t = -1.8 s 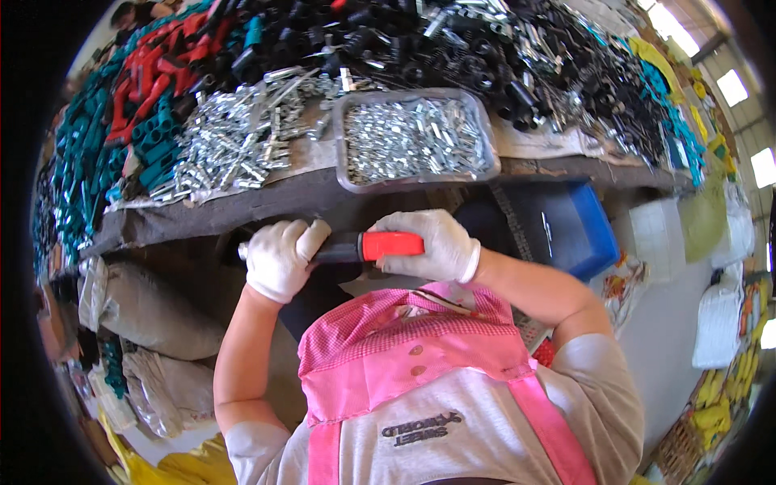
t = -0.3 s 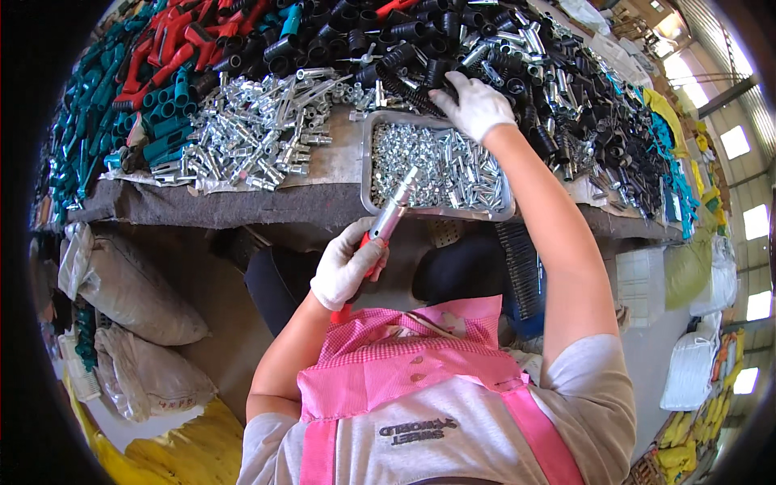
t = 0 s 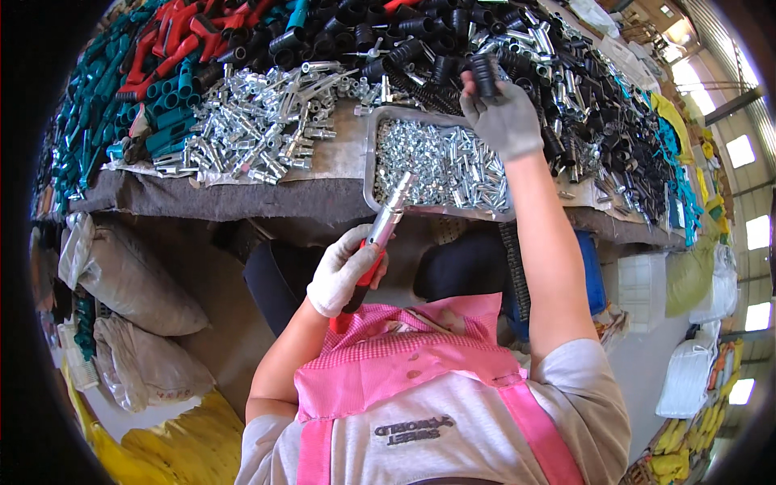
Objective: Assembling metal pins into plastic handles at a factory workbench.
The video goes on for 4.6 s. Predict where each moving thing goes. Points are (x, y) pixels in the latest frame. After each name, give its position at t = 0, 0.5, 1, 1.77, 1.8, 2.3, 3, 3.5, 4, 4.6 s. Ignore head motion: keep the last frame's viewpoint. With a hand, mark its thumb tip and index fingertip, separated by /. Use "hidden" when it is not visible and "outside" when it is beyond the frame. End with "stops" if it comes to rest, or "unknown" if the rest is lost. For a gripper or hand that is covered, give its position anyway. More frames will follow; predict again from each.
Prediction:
red and black pistol-grip tool: (373, 252) (391, 294) (377, 298) (392, 300) (389, 298) (374, 286) (397, 305) (386, 296) (380, 280) hidden
black ribbed plastic collar: (484, 76) (435, 263) (435, 278) (447, 283) (445, 276) (314, 254) hidden hidden hidden hidden
left hand: (376, 247)/(391, 236) (409, 286)/(415, 284) (407, 302)/(409, 285) (425, 296)/(424, 289) (421, 293)/(419, 283) (300, 218)/(302, 226) (387, 278)/(387, 283) (379, 273)/(382, 276) (383, 257)/(384, 254) (377, 254)/(373, 256)
right hand: (489, 86)/(472, 72) (461, 268)/(443, 241) (469, 274)/(455, 212) (477, 236)/(458, 249) (475, 228)/(454, 237) (426, 333)/(425, 296) (410, 320)/(413, 303) (396, 308)/(400, 293) (386, 293)/(392, 284) (379, 288)/(385, 285)

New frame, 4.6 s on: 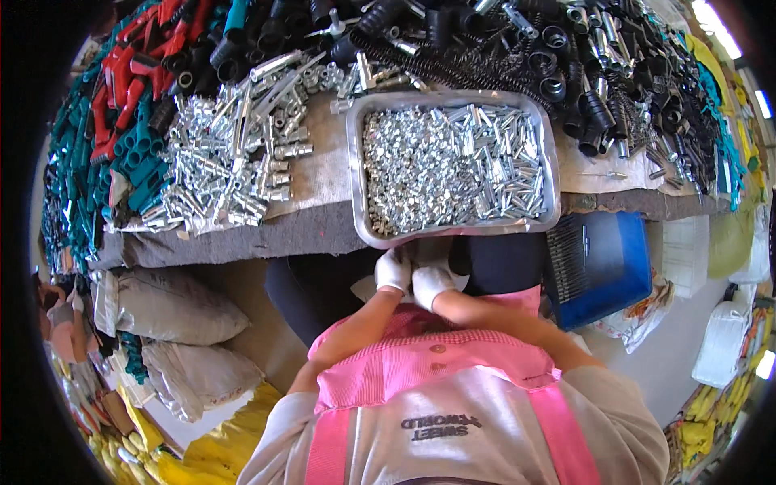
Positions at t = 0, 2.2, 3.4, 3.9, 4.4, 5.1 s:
slotted silver metal tube: hidden hidden (549, 104) (447, 172) (499, 243) (468, 271)
left hand: (403, 245)/(400, 246) (334, 223)/(332, 206) outside (422, 140)/(416, 128) (500, 254)/(513, 245) (462, 271)/(468, 269)
right hand: (408, 282)/(415, 276) (581, 328)/(576, 331) (541, 146)/(548, 113) (481, 217)/(480, 190) (525, 229)/(510, 202) (544, 225)/(546, 224)

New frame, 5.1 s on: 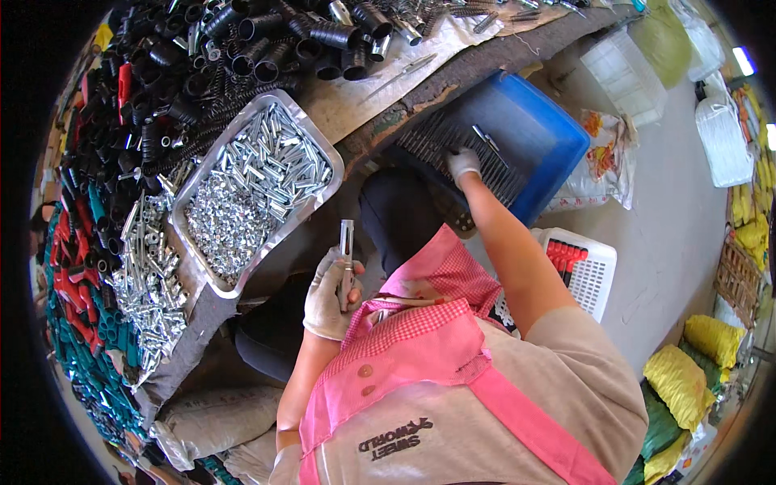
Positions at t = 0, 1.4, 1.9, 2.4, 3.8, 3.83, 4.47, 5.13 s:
slotted silver metal tube: (346, 257) (322, 293) (329, 307) (342, 313) (277, 316) (278, 316) (288, 299) (277, 300)
thin metal rod with eyelet: hidden (398, 213) (342, 285) (348, 296) hidden hidden hidden hidden
left hand: (339, 261)/(345, 255) (308, 299)/(323, 273) (318, 320)/(331, 293) (330, 324)/(347, 295) (270, 324)/(277, 302) (270, 325)/(278, 302) (277, 309)/(287, 283) (270, 310)/(277, 290)
right hand: (443, 151)/(448, 149) (435, 207)/(428, 196) (366, 276)/(354, 262) (360, 291)/(347, 279) (266, 270)/(270, 273) (266, 270)/(271, 274) (414, 27)/(408, 8) outside

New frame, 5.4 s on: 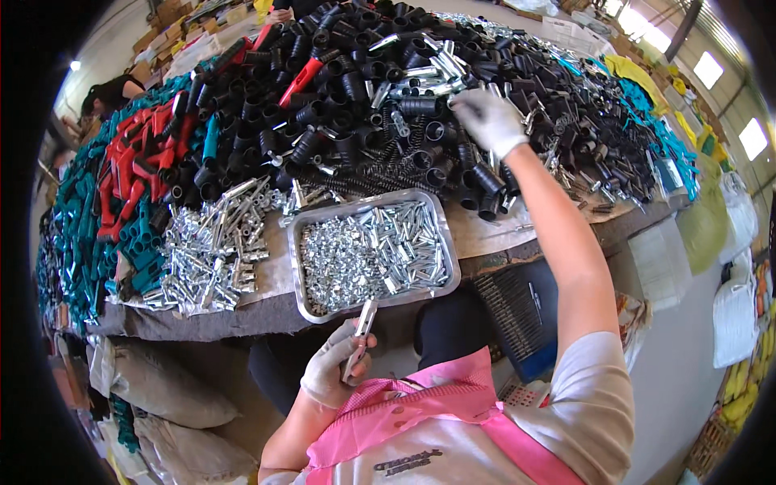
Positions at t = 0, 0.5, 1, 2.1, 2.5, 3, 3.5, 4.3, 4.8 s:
right hand: (463, 109)/(462, 100) (521, 159)/(506, 149) (507, 143)/(510, 132) (540, 187)/(530, 167) (559, 144)/(558, 142) (568, 125)/(565, 123) (530, 140)/(534, 138) (515, 118)/(518, 101) (395, 284)/(390, 269)

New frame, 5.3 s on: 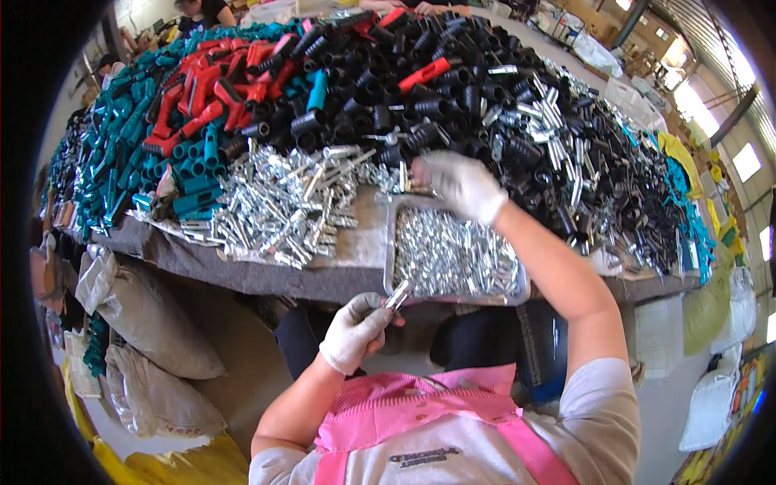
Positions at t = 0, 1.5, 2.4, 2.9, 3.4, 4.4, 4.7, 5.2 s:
slotted silver metal tube: (392, 304) (393, 369) hidden hidden hidden (380, 381) (393, 371) (397, 366)
red slotted plastic housing: (424, 75) (435, 349) (433, 317) (407, 303) (412, 315) (380, 316) (398, 302) (410, 302)
small silver pin: hidden hidden hidden hidden (422, 318) (385, 318) (401, 304) (407, 305)
small silver fastener: hidden hidden hidden hidden hidden (436, 251) (416, 298) (417, 312)
left hand: (386, 312)/(387, 313) (415, 337)/(422, 350) (419, 323)/(429, 324) (386, 316)/(404, 315) (403, 331)/(411, 323) (369, 317)/(394, 321) (385, 305)/(407, 305) (402, 314)/(414, 301)
right hand: (427, 177)/(417, 166) (454, 327)/(442, 336) (485, 252)/(489, 237) (437, 303)/(429, 296) (420, 339)/(421, 337) (438, 254)/(440, 250) (422, 302)/(419, 292) (416, 313)/(426, 307)

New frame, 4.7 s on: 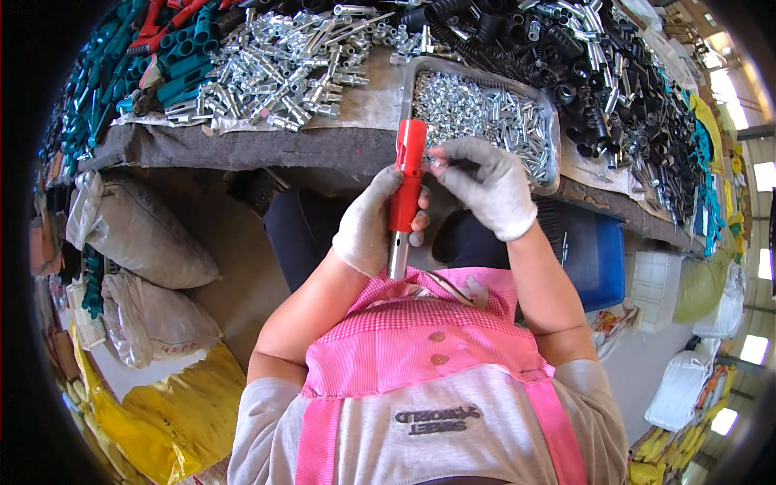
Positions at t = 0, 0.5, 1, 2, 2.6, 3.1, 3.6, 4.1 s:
slotted silver metal tube: (398, 255) (403, 249) (401, 254) (396, 265) (453, 230) (440, 247) hidden hidden
red slotted plastic housing: (407, 176) (422, 176) (389, 165) (420, 173) (444, 154) (448, 170) (472, 190) (394, 170)
smooth black grip sleeve: hidden hidden hidden hidden hidden hidden (524, 177) (406, 151)
small silver fastener: (432, 165) (432, 181) hidden hidden hidden hidden hidden hidden
left hand: (393, 171)/(420, 174) (414, 182)/(427, 171) (394, 177)/(400, 170) (400, 164)/(448, 171) (435, 160)/(447, 149) (442, 169)/(455, 177) (475, 207)/(469, 178) (416, 181)/(400, 159)
right hand: (439, 170)/(436, 158) (431, 183)/(443, 177) (430, 156)/(420, 151) (443, 183)/(447, 177) (431, 234)/(438, 209) (618, 109)/(624, 114) (528, 195)/(522, 162) (468, 54)/(473, 49)

